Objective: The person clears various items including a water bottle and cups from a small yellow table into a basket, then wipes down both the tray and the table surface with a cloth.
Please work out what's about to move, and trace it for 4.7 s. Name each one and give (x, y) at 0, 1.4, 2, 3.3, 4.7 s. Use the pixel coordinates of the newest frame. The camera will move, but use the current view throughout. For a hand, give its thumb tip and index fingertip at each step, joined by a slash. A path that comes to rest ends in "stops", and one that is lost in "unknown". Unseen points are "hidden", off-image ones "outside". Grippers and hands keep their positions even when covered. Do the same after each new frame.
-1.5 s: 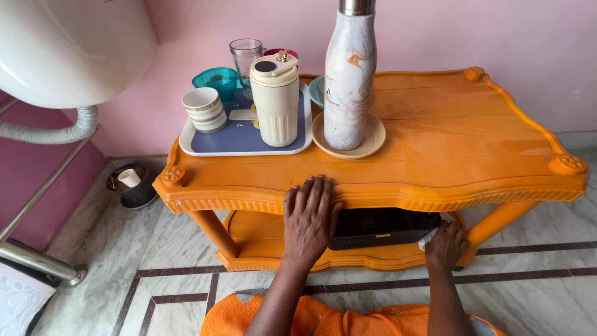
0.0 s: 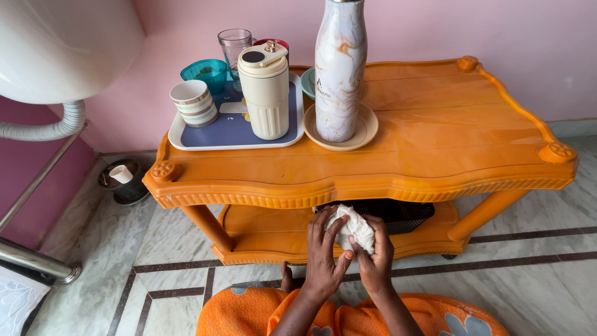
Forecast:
white cloth: (353, 229) (344, 246) (474, 269) (480, 273) (329, 158)
black mesh basket: (392, 216) (436, 247) (595, 302) (549, 324) (554, 335)
marbled white water bottle: (340, 73) (340, 73) (340, 73) (340, 73) (350, 59)
left hand: (353, 250)/(344, 217) (360, 250)/(345, 237) (495, 284)/(470, 260) (477, 286)/(477, 259) (328, 163)/(334, 153)
right hand: (351, 235)/(358, 220) (447, 293)/(436, 288) outside (533, 313)/(526, 296) (329, 87)/(371, 25)

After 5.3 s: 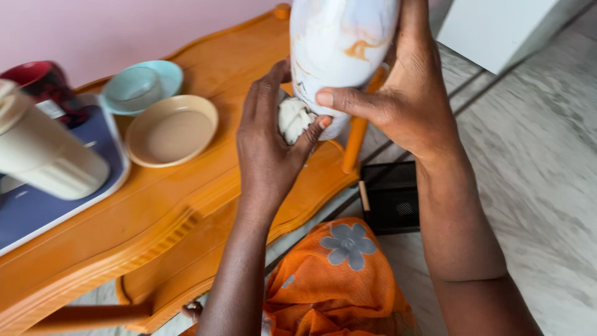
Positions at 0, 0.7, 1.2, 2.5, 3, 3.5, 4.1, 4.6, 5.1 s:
white cloth: (295, 119) (389, 207) (394, 203) (206, 158) (386, 169) (402, 201) (412, 221) (410, 214) (319, 181)
marbled white water bottle: (340, 51) (408, 189) (412, 190) (403, 200) stops
beige plate: (172, 131) (172, 131) (172, 131) (195, 123) (396, 123) (473, 181) (441, 201) hidden hidden
left hand: (330, 122)/(286, 66) (401, 206)/(396, 180) (400, 203)/(389, 185) (201, 161)/(203, 160) (376, 172)/(394, 152) (447, 202)/(456, 186) (439, 229)/(435, 216) (447, 218)/(448, 209) (318, 184)/(304, 172)
right hand: (322, 105)/outside (398, 205)/(418, 175) (402, 209)/(418, 178) (236, 149)/(223, 146) (424, 162)/(414, 148) (485, 192)/(468, 183) (450, 213)/(444, 210) (448, 204)/(440, 197) (357, 160)/(342, 155)

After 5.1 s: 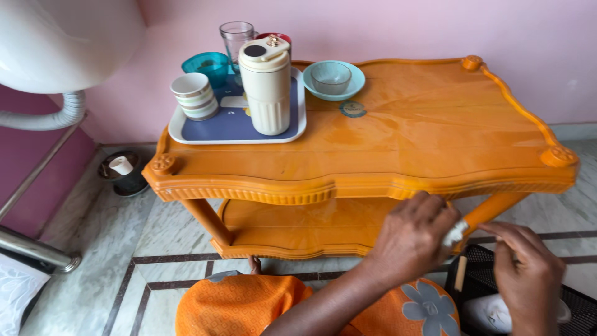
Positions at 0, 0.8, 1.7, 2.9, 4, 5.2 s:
white cloth: (454, 233) (329, 135) stops
cream travel tumbler: (266, 86) (276, 82) (432, 93) (567, 321) hidden hidden
stack of striped white cups: (195, 96) (195, 96) (195, 96) (195, 96) (195, 96) (222, 74)
left hand: (456, 235)/(451, 216) (293, 112)/(256, 78) (428, 138)/(399, 75) (563, 325)/(569, 311) (396, 167)/(396, 144) (222, 93)/(217, 81)
right hand: (504, 238)/(489, 224) (312, 107)/(324, 66) (410, 134)/(522, 45) (542, 322)/(585, 310) (416, 169)/(420, 154) (232, 107)/(218, 45)

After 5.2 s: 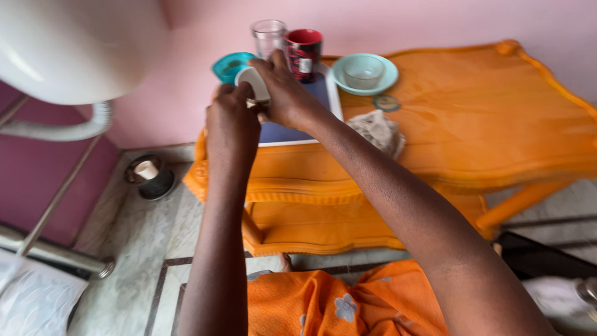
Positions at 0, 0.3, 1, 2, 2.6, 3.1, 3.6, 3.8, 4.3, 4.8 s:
stack of striped white cups: (253, 87) (410, 91) outside (592, 285) (592, 280) outside stops
light blue plate: (365, 74) (365, 74) (365, 74) (365, 74) (365, 74) (365, 74) (365, 74) (365, 74) (343, 72) (388, 90)
small clear glass bowl: (362, 72) (362, 72) (362, 72) (362, 72) (362, 72) (362, 72) (362, 72) (362, 72) (362, 72) (379, 86)
left hand: (256, 107)/(251, 95) (398, 125)/(397, 107) outside (582, 295)/outside (582, 295)/outside (584, 300)/outside (511, 208)/(510, 182) (401, 142)/(399, 120) (330, 96)/(331, 91) (353, 107)/(357, 102)
right hand: (262, 118)/(246, 58) (386, 130)/(399, 57) outside (565, 288)/outside (566, 292)/(589, 279) outside (537, 169)/(546, 163) (422, 115)/(427, 104) (368, 95)/(364, 82) (404, 110)/(393, 106)

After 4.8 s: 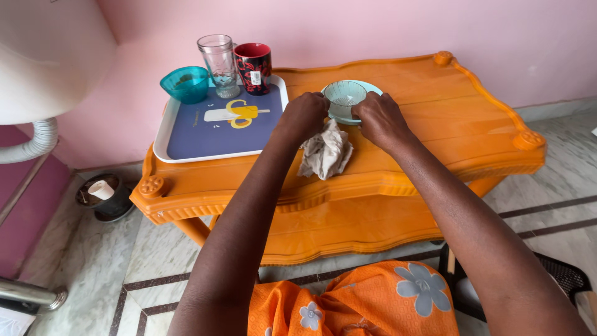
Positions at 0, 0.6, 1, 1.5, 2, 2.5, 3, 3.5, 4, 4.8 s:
light blue plate: (353, 101) (523, 132) outside (573, 227) (541, 240) (525, 241) (508, 245) (500, 242) (499, 246) (497, 258)
small clear glass bowl: (344, 97) (512, 121) (593, 199) (546, 229) (506, 231) (488, 247) (473, 257) (462, 262) stops
left hand: (321, 116)/(325, 112) (495, 157)/(486, 131) (591, 234)/(572, 169) (547, 254)/(527, 210) (510, 251)/(494, 212) (481, 263)/(482, 231) (467, 270)/(467, 240) (457, 258)/(454, 250) (462, 259)/(459, 244) (477, 230)/(468, 214)
right hand: (368, 119)/(358, 115) (537, 166)/(527, 165) outside (596, 270)/(590, 257) (580, 269)/(577, 266) (552, 270)/(538, 259) (532, 249)/(520, 238) (514, 250)/(511, 240) (506, 256)/(503, 235) (509, 202)/(506, 186)

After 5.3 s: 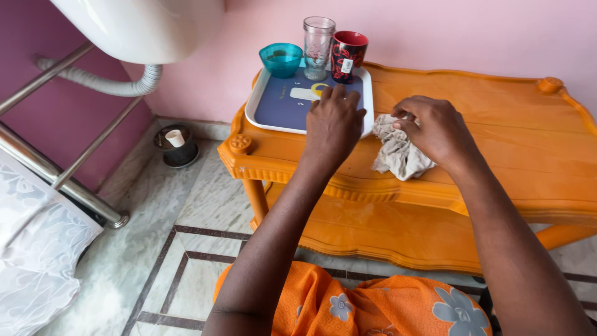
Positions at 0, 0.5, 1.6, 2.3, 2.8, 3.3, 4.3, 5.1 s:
red and black patterned mug: (347, 57) (342, 56) (348, 65) (382, 43) outside outside outside outside
tall clear drinking glass: (317, 48) (317, 48) (322, 46) (341, 26) (562, 117) outside (525, 316) (516, 315)
blue tray with banana print: (303, 98) (316, 102) (312, 108) (312, 108) (312, 108) (312, 108) hidden hidden
left hand: (365, 117)/(354, 109) (337, 132)/(326, 136) (329, 56)/(314, 29) (352, 39)/(338, 26) (583, 139)/(574, 94) outside (526, 335)/(527, 316) (511, 325)/(516, 316)
right hand: (397, 125)/(398, 114) (349, 77)/(347, 45) (353, 75)/(352, 54) (389, 61)/(391, 46) outside outside outside outside

